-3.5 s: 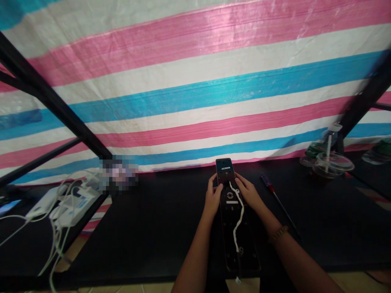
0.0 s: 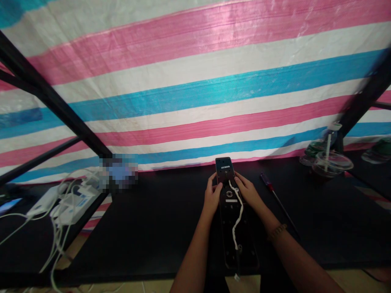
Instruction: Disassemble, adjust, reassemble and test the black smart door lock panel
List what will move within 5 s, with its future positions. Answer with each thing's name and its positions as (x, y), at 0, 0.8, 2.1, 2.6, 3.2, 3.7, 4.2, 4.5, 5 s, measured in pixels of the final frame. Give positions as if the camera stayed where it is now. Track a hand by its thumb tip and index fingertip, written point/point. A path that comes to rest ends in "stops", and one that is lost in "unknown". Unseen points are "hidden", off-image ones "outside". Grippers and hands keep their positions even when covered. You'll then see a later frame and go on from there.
screwdriver with purple and red handle: (275, 195) (275, 195) (275, 195) (274, 197) (250, 158) (238, 139) (234, 142) (233, 144) (236, 143)
right hand: (235, 178)/(232, 172) (234, 179)/(231, 171) (238, 178)/(237, 169) (272, 200)/(277, 204) (244, 163)/(239, 166) (234, 141)/(232, 143) (232, 143)/(229, 146) (230, 146)/(226, 148) (233, 144)/(230, 146)

